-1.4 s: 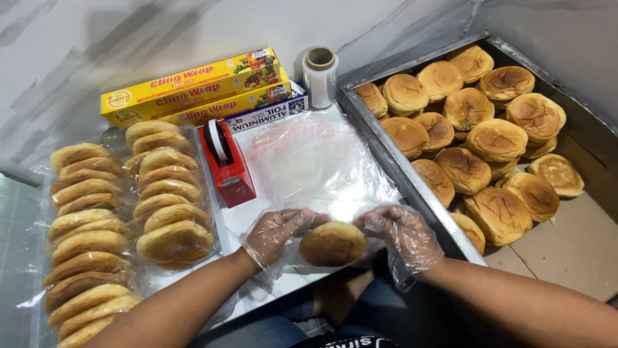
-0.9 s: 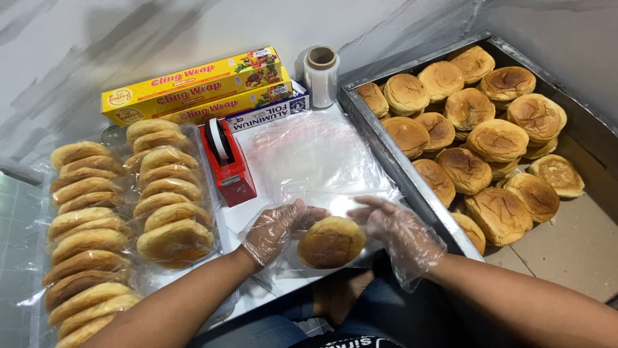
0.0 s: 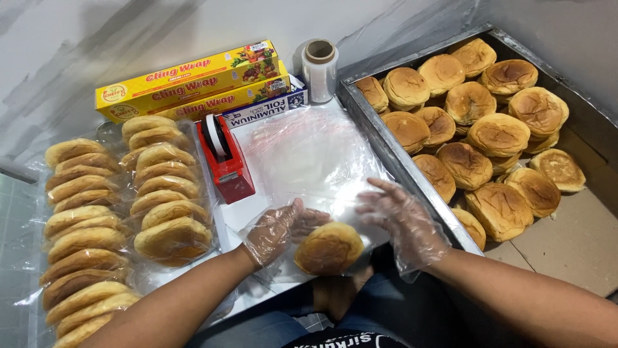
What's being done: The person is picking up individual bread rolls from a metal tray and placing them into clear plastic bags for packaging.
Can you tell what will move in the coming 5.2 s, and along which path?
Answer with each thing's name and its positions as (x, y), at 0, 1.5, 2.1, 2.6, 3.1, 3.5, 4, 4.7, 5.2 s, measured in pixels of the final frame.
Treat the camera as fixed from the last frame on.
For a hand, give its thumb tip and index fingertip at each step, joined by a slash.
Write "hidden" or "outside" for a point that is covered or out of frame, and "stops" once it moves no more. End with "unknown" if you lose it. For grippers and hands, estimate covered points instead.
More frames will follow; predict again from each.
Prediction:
bread roll in clear plastic bag: (328, 248) (328, 241) (350, 221) (365, 208) (359, 216) (353, 233) (329, 209) (337, 209) (338, 212)
left hand: (304, 201)/(321, 209) (284, 183)/(313, 187) (324, 228)/(316, 196) (310, 222)/(311, 210) (322, 241)/(316, 227) (326, 218)/(313, 192) (290, 189)/(295, 191) (289, 186)/(299, 191) (306, 197)/(299, 202)
right hand: (385, 197)/(371, 182) (368, 211)/(348, 211) (391, 186)/(373, 184) (413, 179)/(398, 174) (408, 183)/(393, 179) (388, 192)/(372, 194) (394, 186)/(390, 184) (383, 192)/(383, 193) (370, 199)/(372, 195)

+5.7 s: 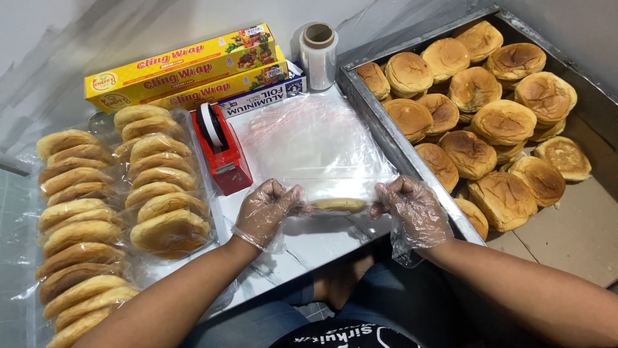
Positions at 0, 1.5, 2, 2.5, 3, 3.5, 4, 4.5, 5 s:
bread roll in clear plastic bag: (337, 206) (337, 222) (336, 222) (329, 225) (347, 196) (329, 221) (328, 238) (326, 232) (315, 213)
left hand: (297, 185)/(284, 199) (296, 210)/(290, 200) (298, 211)/(294, 198) (299, 212)/(293, 204) (312, 195)/(284, 158) (348, 247)/(340, 203) (331, 250)/(337, 226) (327, 245)/(330, 228) (323, 216)/(316, 198)
right hand: (376, 184)/(386, 201) (370, 216)/(381, 222) (382, 207)/(377, 182) (347, 245)/(325, 230) (362, 207)/(354, 191) (349, 239)/(355, 173) (347, 227)/(332, 210) (377, 200)/(367, 169) (351, 254)/(344, 210)

